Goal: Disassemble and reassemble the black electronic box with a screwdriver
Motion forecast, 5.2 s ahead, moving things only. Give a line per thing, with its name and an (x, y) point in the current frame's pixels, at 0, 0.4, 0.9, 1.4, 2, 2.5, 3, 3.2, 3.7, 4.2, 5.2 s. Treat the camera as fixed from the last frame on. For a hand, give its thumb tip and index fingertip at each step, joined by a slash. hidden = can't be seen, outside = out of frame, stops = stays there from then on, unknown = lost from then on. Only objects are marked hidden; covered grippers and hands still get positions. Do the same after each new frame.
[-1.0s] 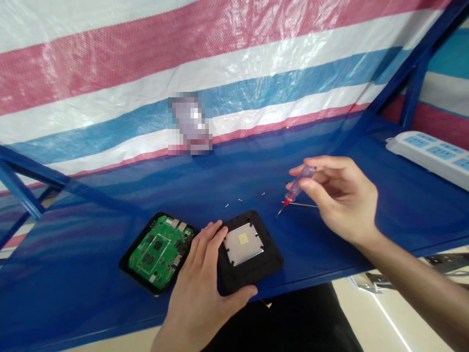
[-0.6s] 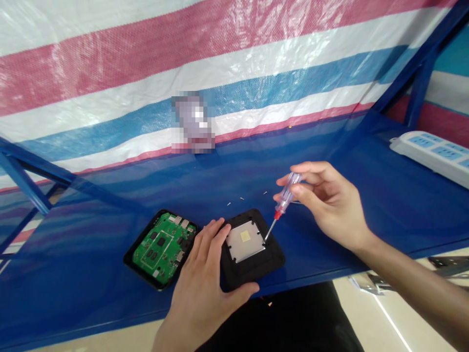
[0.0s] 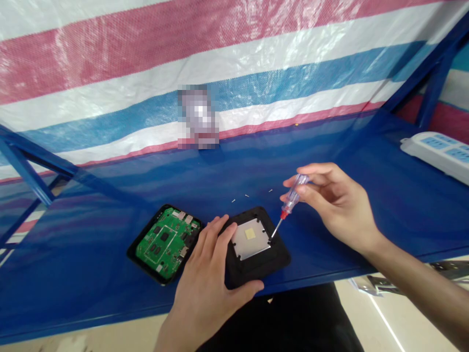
left hand: (244, 270)/(236, 225) (244, 271)/(236, 225) (250, 271)/(260, 234) (258, 270)/(265, 238) (256, 268)/(264, 239) (255, 271)/(263, 239) (249, 271)/(247, 227) (241, 273)/(234, 225) (241, 276)/(227, 223) (240, 273)/(228, 223) (241, 272)/(227, 224)
right hand: (296, 188)/(301, 175) (298, 187)/(303, 174) (297, 188)/(302, 175) (302, 191)/(307, 177) (302, 197)/(309, 182) (303, 200)/(313, 186) (307, 203)/(318, 186) (304, 203)/(312, 187) (304, 204)/(313, 188) (306, 204)/(315, 188) (308, 204)/(318, 190)

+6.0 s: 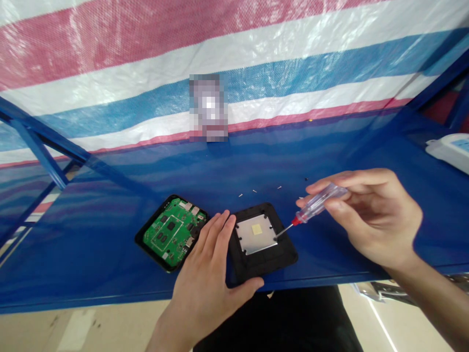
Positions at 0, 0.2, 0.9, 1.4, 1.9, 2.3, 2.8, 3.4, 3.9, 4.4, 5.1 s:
clear purple screwdriver with red collar: (311, 208) (310, 207) (311, 211) (312, 210) (313, 210) (312, 210) (313, 210) (313, 209) (307, 207) (298, 202) (296, 232)
left hand: (245, 266)/(235, 216) (246, 267)/(235, 216) (246, 267)/(234, 216) (271, 282)/(269, 251) (286, 285)/(277, 245) (288, 283)/(280, 246) (285, 282)/(279, 244) (281, 281)/(277, 245) (283, 284)/(278, 244) (282, 285)/(278, 244) (282, 288)/(277, 246)
right hand: (323, 204)/(341, 188) (323, 204)/(342, 189) (323, 208)/(343, 191) (321, 211)/(343, 191) (322, 210)/(345, 192) (322, 209)/(343, 191) (324, 210)/(347, 192) (323, 207)/(344, 190) (318, 204)/(336, 188) (309, 195)/(316, 178) (309, 237)/(313, 229)

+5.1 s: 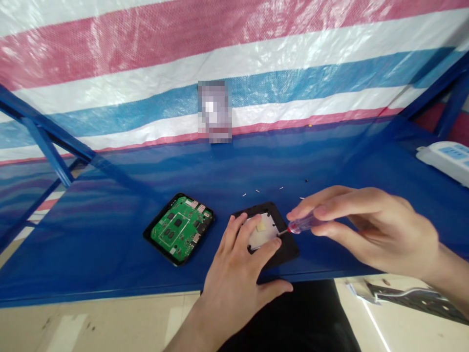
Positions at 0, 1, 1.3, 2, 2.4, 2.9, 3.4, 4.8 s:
clear purple screwdriver with red collar: (300, 225) (303, 224) (296, 220) (293, 224) (293, 225) (286, 229) (288, 223) (286, 231)
tiny black screw: (278, 235) (275, 239) (273, 239) (269, 240) (264, 239) stops
left hand: (284, 283)/(279, 242) (258, 275)/(242, 218) (254, 269)/(239, 214) (253, 265)/(238, 214) stops
right hand: (312, 230)/(316, 220) (316, 226)/(322, 217) (307, 221)/(305, 209) (300, 226)/(295, 212) (304, 227)/(294, 210) (296, 229)/(288, 217) (300, 226)/(283, 210) (303, 229)/(279, 215)

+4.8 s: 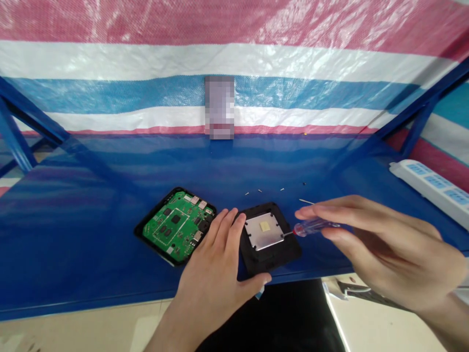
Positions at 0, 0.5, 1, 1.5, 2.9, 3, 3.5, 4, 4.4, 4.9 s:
clear purple screwdriver with red collar: (309, 227) (310, 225) (308, 224) (309, 227) (308, 223) (306, 224) (315, 225) (366, 172) (353, 173) (348, 175)
left hand: (256, 265)/(243, 215) (258, 266)/(243, 216) (256, 265)/(243, 216) (256, 266)/(244, 217) (254, 265)/(245, 217) (254, 266)/(245, 218) (253, 263)/(244, 217) (248, 259)/(245, 216) stops
right hand: (321, 226)/(308, 210) (319, 227)/(320, 205) (315, 226)/(329, 209) (321, 229)/(320, 223) (318, 227)/(317, 213) (316, 228)/(315, 217) (320, 234)/(334, 219) (373, 171)/(404, 152) (360, 170)/(381, 160) (353, 173)/(373, 165)

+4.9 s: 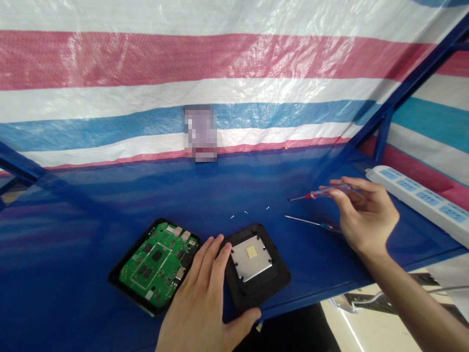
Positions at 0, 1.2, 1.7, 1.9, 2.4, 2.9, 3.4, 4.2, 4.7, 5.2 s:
clear purple screwdriver with red collar: (323, 193) (321, 193) (275, 233) (264, 231) (263, 229) (264, 229) stops
tiny black screw: (289, 200) (291, 197) (247, 267) (241, 267) stops
left hand: (235, 293)/(230, 244) (238, 294)/(229, 244) (243, 303)/(229, 246) (248, 308)/(230, 250) (254, 313)/(236, 260) (254, 312)/(239, 262) (254, 312)/(237, 260) (249, 308)/(237, 268) stops
right hand: (327, 190)/(343, 182) (327, 191)/(344, 182) (288, 216)/(288, 203) (275, 216)/(273, 204) (273, 213)/(272, 202) (275, 215)/(273, 203) (275, 215)/(274, 203) (279, 215)/(278, 203) stops

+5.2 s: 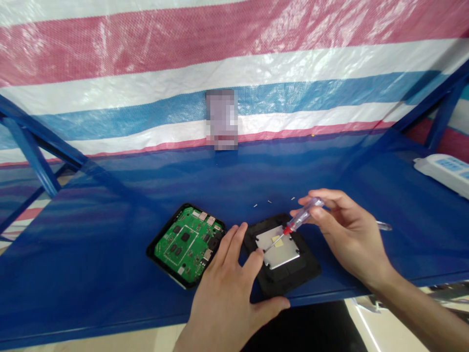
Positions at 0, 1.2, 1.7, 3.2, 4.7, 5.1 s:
clear purple screwdriver with red collar: (297, 221) (300, 226) (295, 232) (268, 252) (270, 251) (265, 254)
left hand: (273, 295)/(262, 256) (270, 292)/(261, 256) (265, 288)/(260, 258) (265, 289)/(257, 254) stops
right hand: (312, 205)/(311, 195) (317, 217)/(318, 205) (301, 236)/(294, 219) (269, 267)/(260, 256) (279, 259)/(260, 251) (273, 266)/(261, 255)

